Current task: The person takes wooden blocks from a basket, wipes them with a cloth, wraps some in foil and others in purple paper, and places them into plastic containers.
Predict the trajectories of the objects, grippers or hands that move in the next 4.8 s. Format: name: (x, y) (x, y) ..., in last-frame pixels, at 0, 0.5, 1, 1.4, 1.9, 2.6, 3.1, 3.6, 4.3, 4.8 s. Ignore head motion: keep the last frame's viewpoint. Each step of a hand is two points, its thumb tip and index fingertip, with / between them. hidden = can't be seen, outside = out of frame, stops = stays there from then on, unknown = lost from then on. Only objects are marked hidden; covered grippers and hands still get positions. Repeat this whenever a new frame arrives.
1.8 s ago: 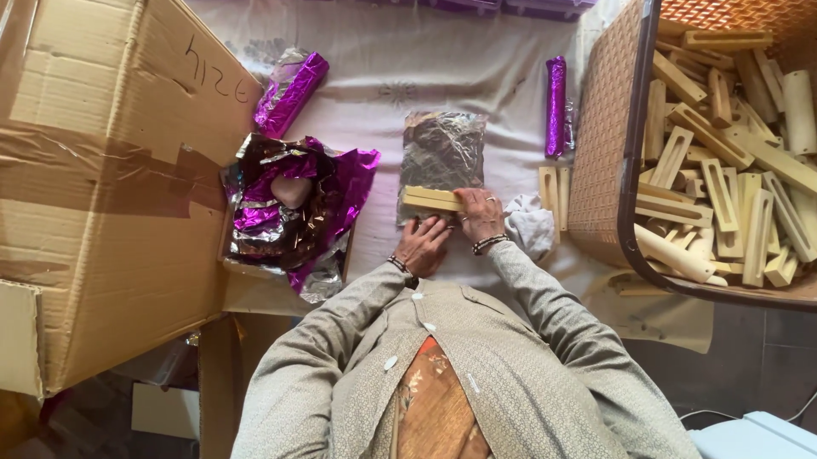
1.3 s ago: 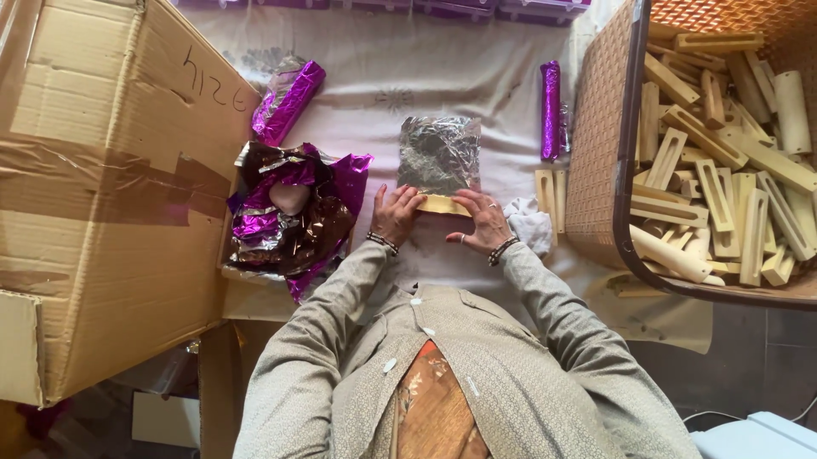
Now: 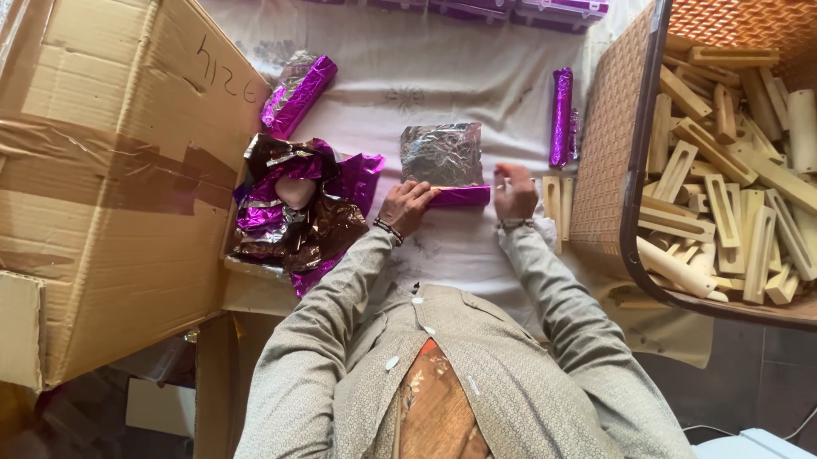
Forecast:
purple and silver foil wrapper: (444, 168) (441, 176) (440, 175) (441, 184) (438, 185) (438, 189) (441, 198) (444, 199) (440, 199) (466, 145)
left hand: (428, 198)/(435, 186) (424, 188)/(430, 180) (427, 206)/(427, 179) (424, 193)/(422, 187) (425, 199)/(424, 184) (419, 187)/(422, 181) (421, 200)/(422, 188) (433, 210)/(430, 188) (423, 191)/(426, 183) (411, 203)/(397, 178)
right hand: (492, 178)/(496, 168) (473, 189)/(466, 179) (466, 204)/(461, 182) (469, 193)/(461, 186) (463, 203)/(461, 185) (464, 190)/(460, 180) (462, 201)/(459, 192) (460, 208)/(464, 189) (463, 198)/(460, 186) (487, 173)/(492, 150)

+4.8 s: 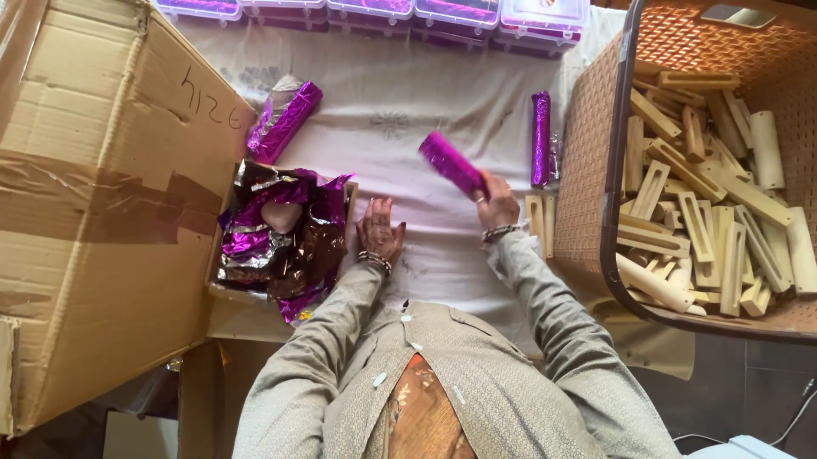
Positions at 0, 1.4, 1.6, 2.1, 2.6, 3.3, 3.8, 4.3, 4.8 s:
purple and silver foil wrapper: (453, 166) (435, 224) (439, 225) (504, 137) (539, 126) stops
white cloth: (500, 259) (500, 259) (500, 259) (500, 259) (500, 259) (517, 253) (508, 255) (493, 265) (468, 277)
left hand: (401, 221)/(387, 196) (420, 220)/(419, 209) (418, 216)/(415, 207) (426, 242)/(412, 211) (426, 239)/(413, 208) (422, 238)/(411, 207) (415, 265)/(408, 235) (90, 367)/(23, 392) outside
right hand: (475, 191)/(479, 169) (463, 239)/(456, 221) (458, 249)/(459, 218) (504, 169)/(522, 154) (532, 155)/(551, 151) (493, 251)/(506, 224) (487, 252)/(497, 232) (491, 250)/(500, 232) (486, 247)/(488, 231)

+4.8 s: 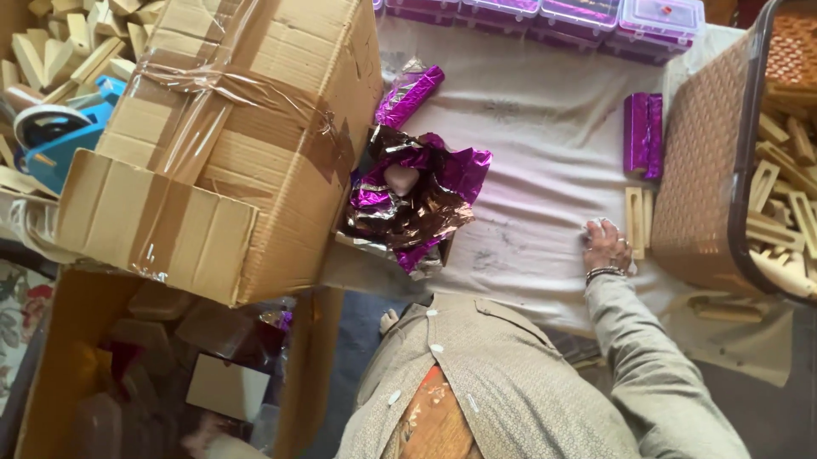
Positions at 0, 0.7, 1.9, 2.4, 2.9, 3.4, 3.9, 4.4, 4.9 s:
white cloth: (606, 242) (561, 236) (558, 227) (565, 219) (591, 210) (647, 207) (738, 194) (659, 153) (717, 152)
clear plastic container with lid: hidden hidden hidden (129, 300) (336, 236) (570, 164) (552, 199) (548, 196) (561, 196)
left hand: (169, 380)/(123, 402) (295, 300)/(260, 292) (301, 297)/(281, 285) (135, 305)/(90, 317) unknown
right hand: (586, 237)/(590, 221) (563, 251)/(583, 224) (563, 242)/(585, 219) (557, 241)/(577, 217) (551, 243)/(568, 216) (573, 251)/(580, 219) (629, 219)/(636, 211) (554, 201)/(560, 178) (589, 200)/(602, 184)

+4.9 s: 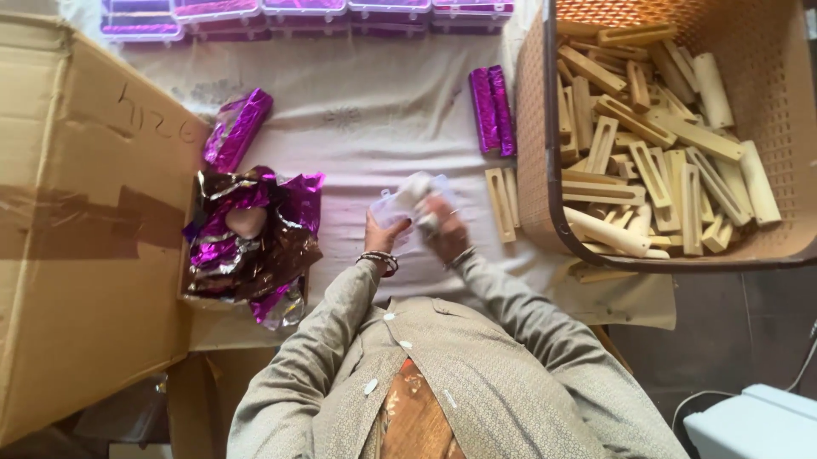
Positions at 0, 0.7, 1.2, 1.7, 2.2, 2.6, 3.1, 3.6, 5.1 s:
white cloth: (417, 198) (477, 200) (397, 190) (445, 174) (426, 177) (453, 200) (472, 212) (459, 225) (443, 235)
clear plastic container with lid: (408, 210) (421, 200) (418, 201) (413, 213) (413, 221) (411, 215) (420, 208) (424, 223) (410, 220)
left hand: (404, 226)/(382, 205) (401, 228)/(423, 211) (413, 252)/(413, 236) (400, 223)/(378, 200) (404, 228)/(387, 204) (391, 212)/(375, 196) (393, 202)/(383, 192) (415, 230)/(416, 228) (394, 228)/(390, 219)
right hand: (422, 215)/(428, 197) (491, 188)/(482, 191) (402, 216)/(401, 193) (435, 199)/(446, 173) (415, 191)/(417, 175) (453, 195)/(454, 190) (477, 191)/(460, 182) (463, 211)/(452, 196) (423, 240)/(449, 210)

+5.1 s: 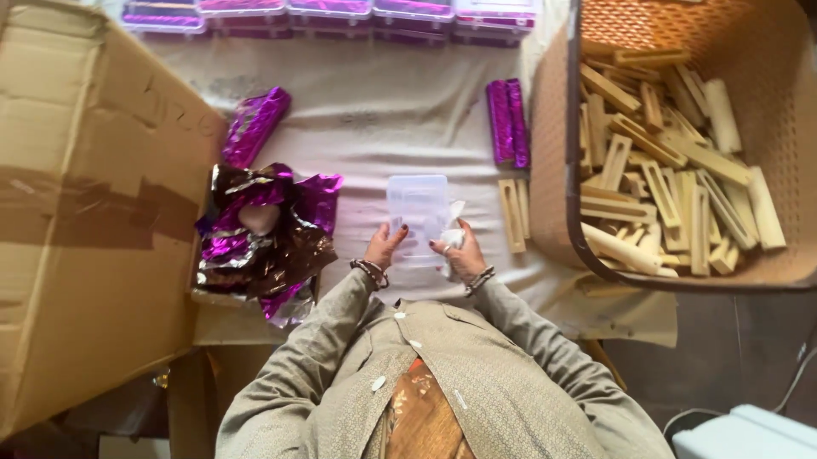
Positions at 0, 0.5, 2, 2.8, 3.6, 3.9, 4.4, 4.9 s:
white cloth: (452, 235) (476, 228) (409, 181) (490, 180) (480, 159) (380, 203) (445, 170) (458, 200)
clear plastic container with lid: (419, 219) (444, 220) (432, 200) (447, 189) (433, 204) (435, 209) (424, 212) (429, 214)
left hand: (403, 226)/(399, 218) (205, 343)/(165, 317) (413, 209)/(404, 199) (431, 223)/(404, 205) (406, 215)/(399, 201) (397, 220)/(399, 216) (410, 225)/(404, 214) (411, 229)/(405, 217)
right hand: (432, 239)/(458, 211) (462, 235)/(473, 213) (409, 213)/(412, 190) (470, 185)/(478, 180) (466, 180)/(479, 174) (388, 227)/(385, 208) (441, 198)/(441, 184) (460, 221)/(463, 211)

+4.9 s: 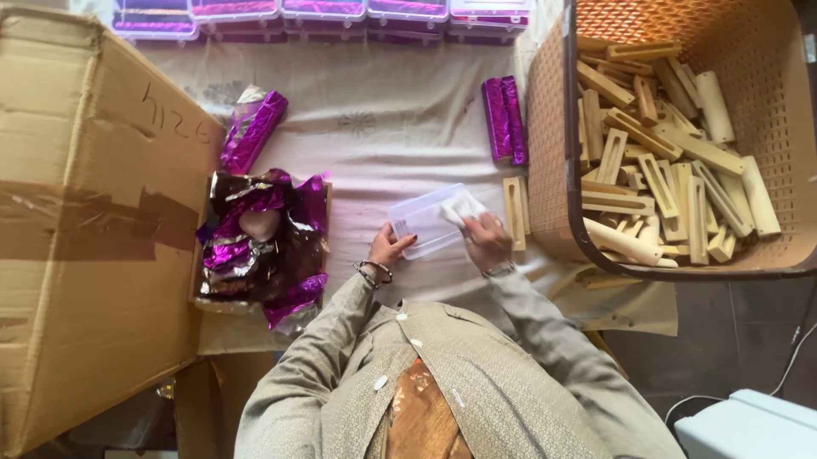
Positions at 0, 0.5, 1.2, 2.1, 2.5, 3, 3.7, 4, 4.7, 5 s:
white cloth: (461, 209) (523, 307) (421, 204) (448, 192) (458, 205) (442, 212) stops
clear plastic container with lid: (430, 221) (428, 221) (429, 221) (422, 226) (408, 216) (409, 228) (372, 208) (381, 215) (376, 213) (391, 208)
left hand: (413, 237)/(406, 225) (408, 237)/(401, 224) (412, 237)/(406, 227) (409, 241)/(402, 229) (381, 232)/(376, 218) (377, 239)/(359, 188) (354, 211)/(338, 196) (357, 210)/(346, 198) (367, 209)/(344, 173) (361, 234)/(355, 177)
right hand: (463, 228)/(465, 218) (527, 308)/(531, 310) (426, 227)/(424, 205) (456, 213)/(458, 202) (462, 229)/(472, 213) (455, 227)/(448, 218) (511, 317)/(495, 331) (503, 300)/(506, 302) (396, 239)/(407, 215) (467, 208)/(450, 211)

